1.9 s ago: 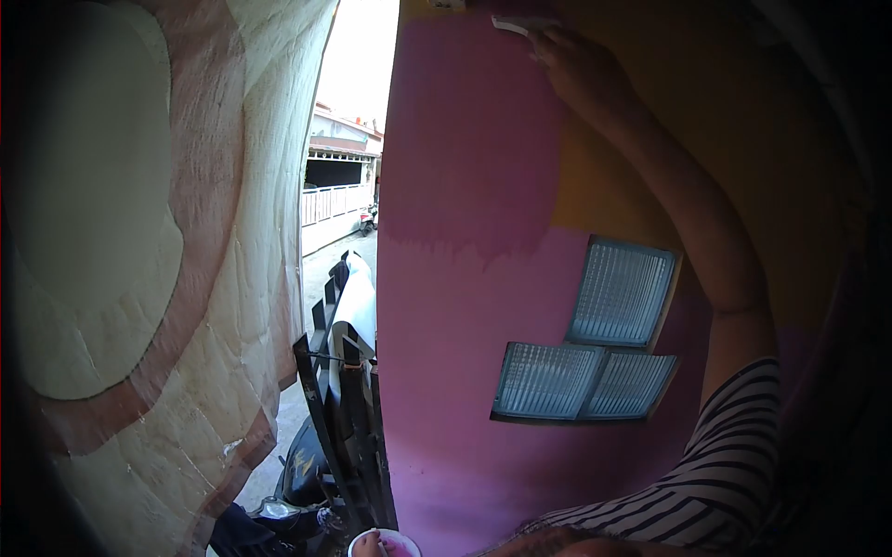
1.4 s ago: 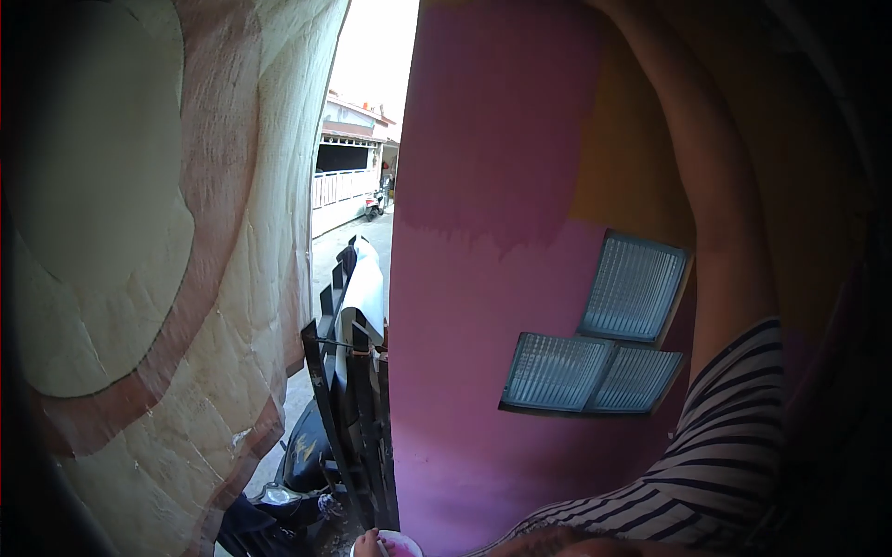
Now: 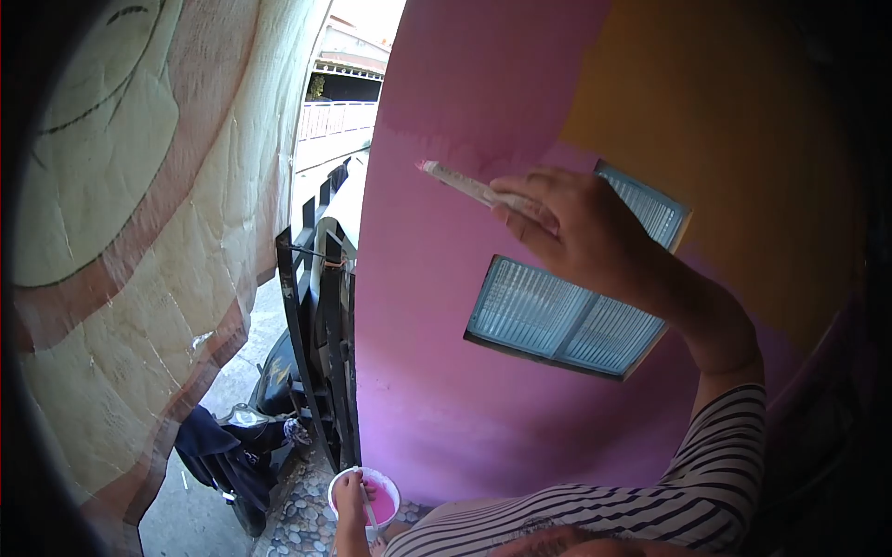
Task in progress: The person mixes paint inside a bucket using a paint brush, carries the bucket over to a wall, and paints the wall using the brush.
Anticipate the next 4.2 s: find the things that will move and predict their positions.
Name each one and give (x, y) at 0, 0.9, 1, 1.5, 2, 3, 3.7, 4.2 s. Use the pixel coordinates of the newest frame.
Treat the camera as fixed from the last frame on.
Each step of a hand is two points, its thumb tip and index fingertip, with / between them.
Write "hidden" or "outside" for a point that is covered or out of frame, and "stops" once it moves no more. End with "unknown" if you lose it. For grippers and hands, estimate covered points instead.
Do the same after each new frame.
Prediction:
wide paint brush with white handle: (477, 191) (411, 171) (380, 151) (396, 95) (419, 367) (479, 436) (433, 477) hidden
small white bucket of pink paint: (367, 499) (363, 506) (361, 506) (360, 507) (383, 504) (416, 482) (432, 486) (464, 492)
left hand: (357, 472)/(361, 476) (353, 476)/(358, 480) (352, 477)/(357, 481) (353, 480)/(357, 483) (369, 475)/(371, 476) (388, 450)/(389, 459) (395, 436)/(409, 452) (431, 443)/(438, 458)
right hand: (508, 219)/(508, 189) (430, 203)/(427, 190) (412, 181)/(416, 167) (403, 140)/(398, 127) (462, 379)/(449, 363) (515, 435)/(501, 434) (443, 465)/(440, 465) (419, 480)/(406, 470)

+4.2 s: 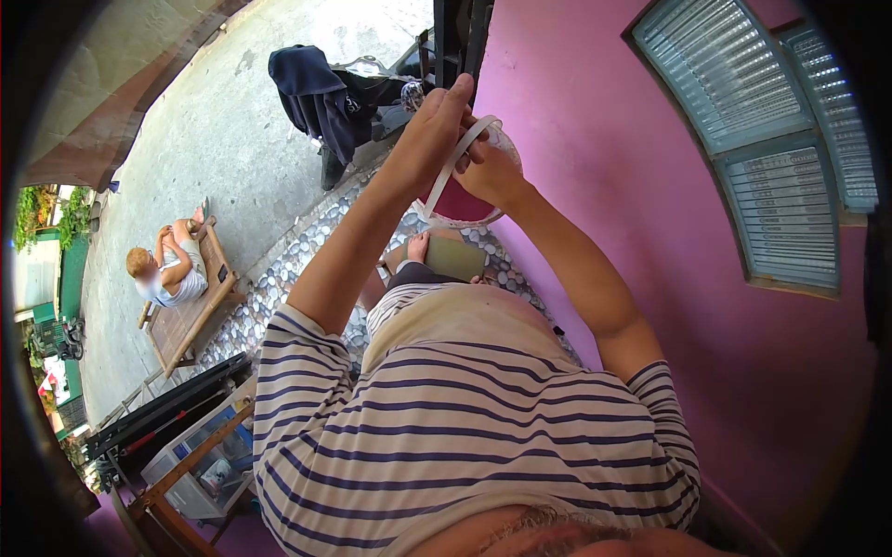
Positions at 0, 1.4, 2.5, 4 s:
small white bucket of pink paint: (464, 181) (416, 103) (331, 95) (345, 116)
left hand: (464, 79)/(471, 117) outside/(420, 26) (321, 37)/(338, 56) (345, 83)/(355, 96)
right hand: (458, 160)/(457, 144) (523, 102)/(511, 102) unknown

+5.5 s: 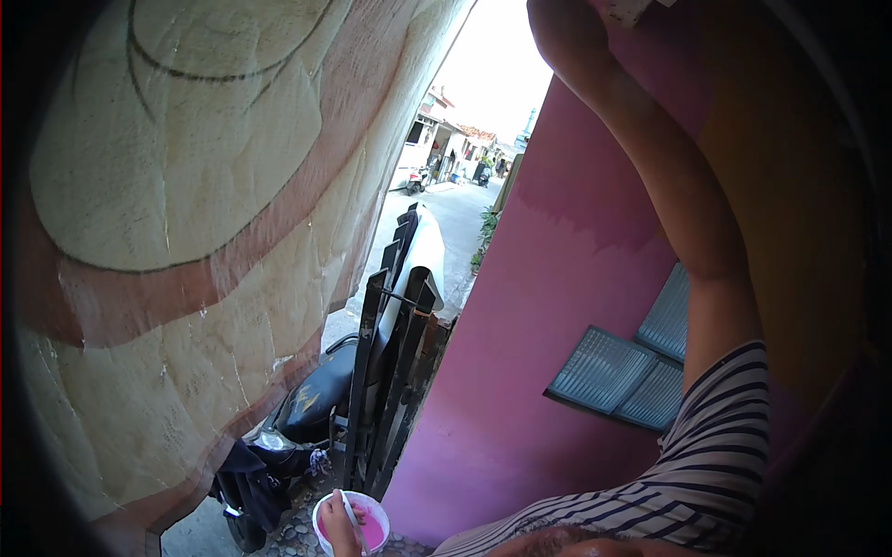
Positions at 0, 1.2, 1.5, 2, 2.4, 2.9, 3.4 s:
wide paint brush with white handle: hidden (653, 71) (676, 93) (663, 64) (651, 41) (644, 54) (613, 55)
small white bucket of pink paint: (353, 525) (399, 526) (399, 522) (384, 520) (376, 525) (366, 528) (375, 538)
left hand: (335, 496)/(344, 500) (374, 496)/(383, 503) (380, 496)/(388, 507) (369, 487)/(379, 502) (355, 491)/(365, 502) (349, 499)/(355, 507) (355, 509)/(362, 516)
right hand: (542, 7)/(546, 18) (665, 113)/(664, 88) (687, 130)/(688, 110) (719, 49)/(718, 37) (669, 67)/(670, 56) (653, 85)/(652, 65) (608, 84)/(612, 66)

